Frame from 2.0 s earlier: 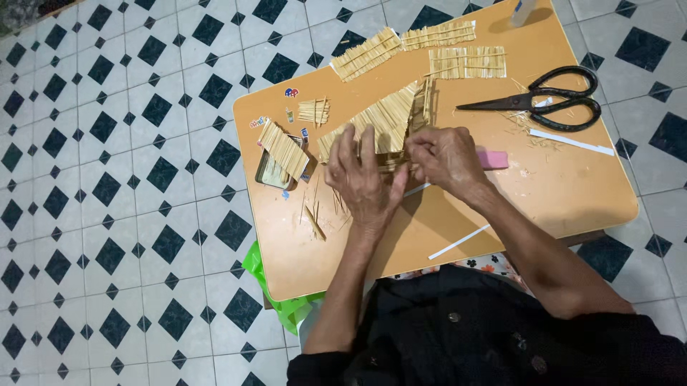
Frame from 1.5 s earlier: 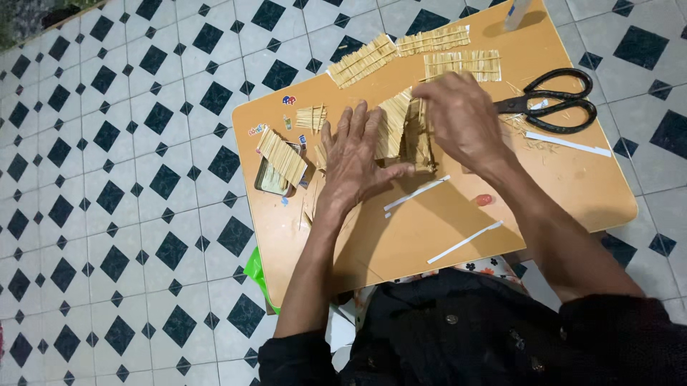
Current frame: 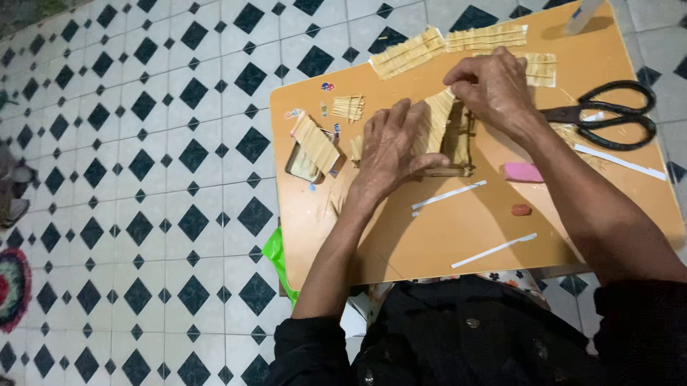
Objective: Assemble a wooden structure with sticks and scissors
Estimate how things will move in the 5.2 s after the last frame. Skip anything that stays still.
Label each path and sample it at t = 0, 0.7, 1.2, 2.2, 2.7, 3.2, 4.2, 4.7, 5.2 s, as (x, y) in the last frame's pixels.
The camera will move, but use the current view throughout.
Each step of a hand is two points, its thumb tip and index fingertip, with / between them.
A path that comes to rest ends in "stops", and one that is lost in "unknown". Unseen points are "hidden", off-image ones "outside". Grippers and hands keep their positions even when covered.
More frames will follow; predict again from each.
right hand: (457, 83)/(446, 82) (455, 85)/(443, 86) (451, 82)/(442, 87) (459, 75)/(448, 74) (454, 82)/(438, 83) (449, 82)/(439, 87) (452, 120)/(453, 123) (453, 119)/(453, 124) (460, 109)/(450, 112)

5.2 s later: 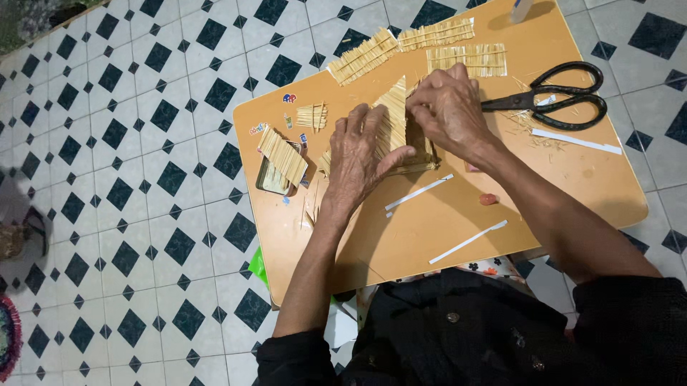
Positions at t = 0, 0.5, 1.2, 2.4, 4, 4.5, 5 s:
large triangular stick roof panel: (382, 123) (382, 126) (383, 127) (376, 136) stops
left hand: (413, 151)/(384, 110) (415, 161)/(385, 114) (416, 166)/(377, 100) (320, 197)/(306, 182) (334, 204)/(323, 191) (285, 234)/(271, 223) (278, 239)/(265, 229)
right hand: (416, 108)/(407, 112) (421, 100)/(407, 95) (426, 89)/(405, 86) (519, 176)/(504, 169) (554, 77)/(550, 69) (580, 97)/(571, 86) unknown

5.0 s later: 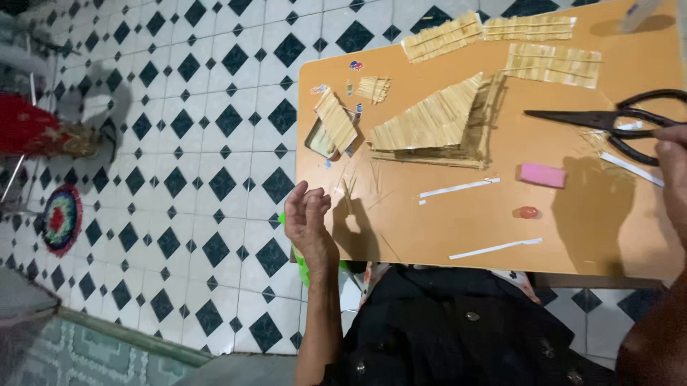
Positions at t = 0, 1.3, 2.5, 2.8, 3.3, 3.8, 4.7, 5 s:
left hand: (313, 197)/(303, 186) (394, 257)/(393, 252) (423, 203)/(426, 197) (428, 189)/(429, 178) (425, 190)/(430, 180) stops

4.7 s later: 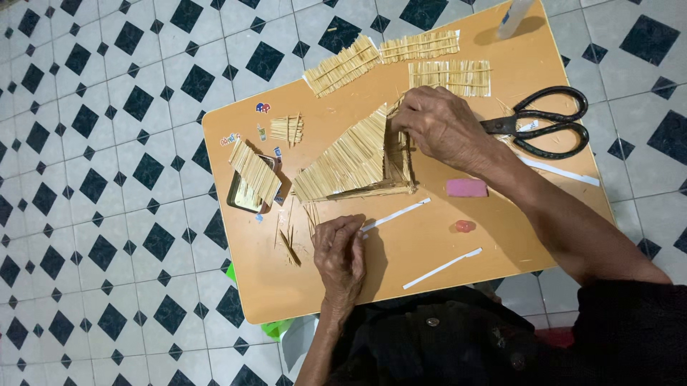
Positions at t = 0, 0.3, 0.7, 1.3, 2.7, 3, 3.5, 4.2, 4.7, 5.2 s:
rectangular stick panel with crossbars: (341, 65) (341, 65) (341, 65) (341, 65) (341, 65) (341, 65) (341, 65) (339, 71) (341, 79) (336, 81)
left hand: (360, 230)/(363, 225) (359, 232)/(363, 226) (358, 234)/(363, 229) (356, 242)/(360, 233) (343, 238)/(346, 229) (344, 238)/(347, 231) (343, 240)/(345, 234) (326, 244)/(332, 238) (321, 244)/(326, 239) (316, 252)/(320, 247)
right hand: (403, 124)/(396, 125) (405, 124)/(397, 127) (406, 124)/(400, 127) (458, 72)/(453, 73) (409, 34)/(407, 48) (411, 29)/(411, 42) (379, 25)/(378, 24) (357, 43)/(350, 30) (359, 56)/(352, 48) (330, 59)/(327, 59)

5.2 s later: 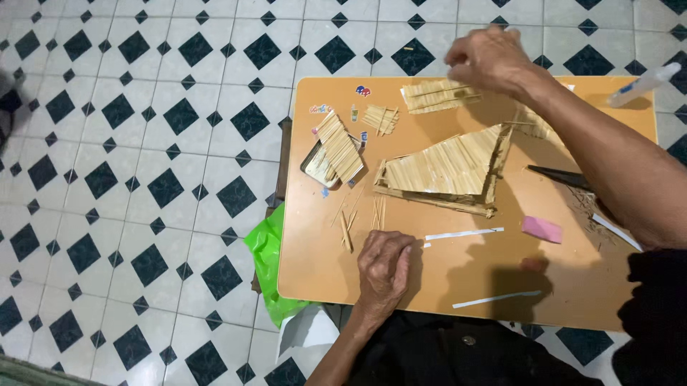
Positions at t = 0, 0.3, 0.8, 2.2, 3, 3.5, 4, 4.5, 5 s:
slanted stick panel with white edges: (339, 146) (339, 146) (338, 146) (321, 155) (417, 224) (480, 263) (502, 252) (502, 244) (529, 262)
left hand: (408, 244)/(411, 240) (396, 253)/(401, 243) (324, 215)/(317, 200) (309, 153)/(306, 149) (420, 220)/(410, 222) (505, 261)/(496, 264) (525, 274)/(511, 266) (524, 267)/(514, 262) (533, 277)/(534, 270)
right hand: (456, 70)/(450, 69) (380, 126)/(388, 112) (337, 130)/(342, 131) (311, 128)/(316, 127) (434, 218)/(453, 227) (509, 249)/(516, 262) (548, 241)/(540, 250) (537, 273)/(533, 268) (595, 246)/(571, 241)

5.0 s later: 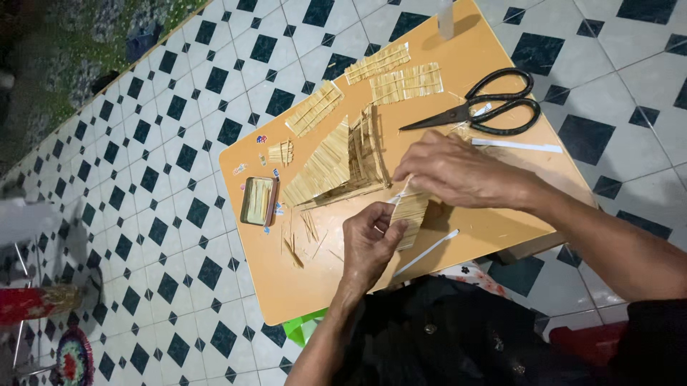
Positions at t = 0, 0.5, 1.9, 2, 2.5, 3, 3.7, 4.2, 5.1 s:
slanted stick panel with white edges: (410, 211) (411, 213) (364, 146) (363, 145) (369, 144) (365, 146) stops
left hand: (405, 224)/(403, 219) (402, 232)/(397, 219) (361, 182)/(348, 184) (361, 181)/(351, 184) (367, 177)/(363, 187) stops
right hand: (410, 181)/(402, 185) (409, 187)/(413, 191) (378, 109)/(374, 121) (377, 110)/(374, 118) (380, 110)/(370, 117) (368, 112)/(362, 115) (368, 110)/(356, 111) stops

